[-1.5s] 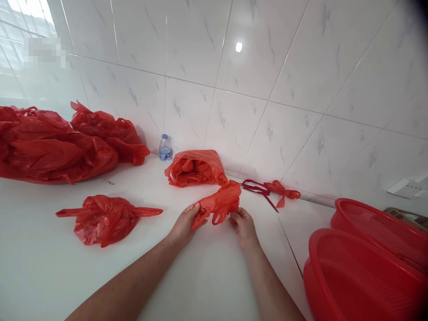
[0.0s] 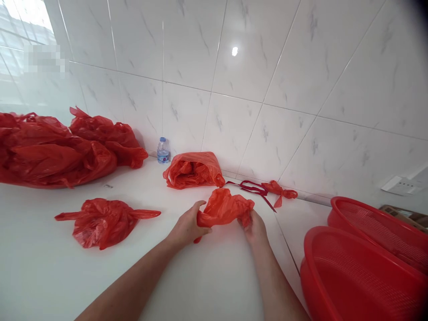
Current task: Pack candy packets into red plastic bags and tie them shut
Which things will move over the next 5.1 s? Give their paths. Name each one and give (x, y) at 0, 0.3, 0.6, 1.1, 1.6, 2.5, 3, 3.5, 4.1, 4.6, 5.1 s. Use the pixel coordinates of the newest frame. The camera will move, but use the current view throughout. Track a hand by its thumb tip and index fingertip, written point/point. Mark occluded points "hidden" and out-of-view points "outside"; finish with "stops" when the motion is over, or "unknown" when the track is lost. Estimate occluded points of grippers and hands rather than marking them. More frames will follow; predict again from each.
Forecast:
red plastic bag: (225, 208) (218, 210) (217, 208) (220, 214) (218, 227) (230, 222) (217, 219) (216, 226) (220, 221) (221, 228) (216, 218)
right hand: (246, 209)/(246, 210) (249, 209)/(248, 207) (254, 209)/(254, 208) (275, 208)/(269, 207) (245, 204)/(237, 200) (218, 209)/(216, 212) (224, 217)/(225, 221) (216, 224)/(220, 232) (231, 216)/(233, 210) (233, 217)/(233, 211) (250, 212)/(249, 200)

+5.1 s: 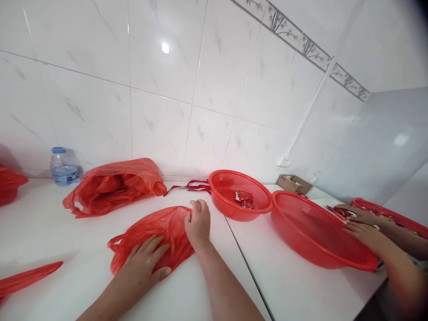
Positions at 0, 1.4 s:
right hand: (193, 214)/(191, 203) (228, 224)/(234, 229)

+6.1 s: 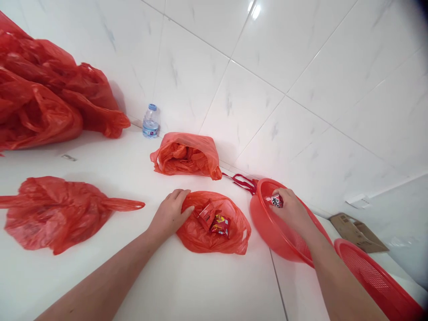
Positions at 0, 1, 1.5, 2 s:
red plastic bag: (214, 223) (208, 221) (206, 221) (205, 219)
white, red and black candy packets: (275, 201) (195, 214) (195, 216) (197, 213)
left hand: (190, 206)/(190, 192) (175, 189)/(173, 186) (182, 198)/(182, 182) (190, 206)/(194, 189)
right hand: (268, 203)/(268, 195) (194, 223)/(195, 204) (196, 227)/(187, 214) (200, 221)/(202, 207)

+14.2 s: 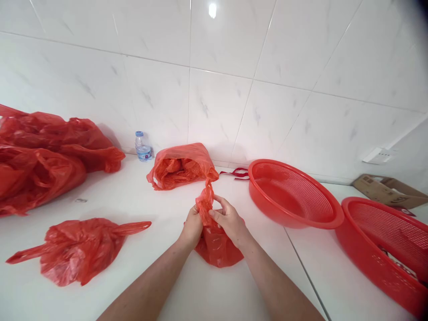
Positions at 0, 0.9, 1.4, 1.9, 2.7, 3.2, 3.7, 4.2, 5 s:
red plastic bag: (217, 236) (222, 237) (221, 237) (225, 234) (232, 234) (201, 238) (74, 220) (25, 239) (28, 230)
left hand: (215, 210)/(211, 216) (207, 214)/(210, 217) (211, 218)/(209, 224) (214, 220)/(212, 226) (243, 252)/(243, 228) (186, 235)/(196, 236) (75, 231)/(60, 210) (97, 225)/(95, 204) (161, 188)/(155, 175)
right hand: (211, 209)/(211, 196) (227, 208)/(223, 210) (226, 213)/(220, 205) (231, 202)/(224, 196) (243, 200)/(241, 196) (239, 204)/(238, 200) (237, 205)/(236, 202) (233, 208)/(230, 204) (169, 190)/(168, 179)

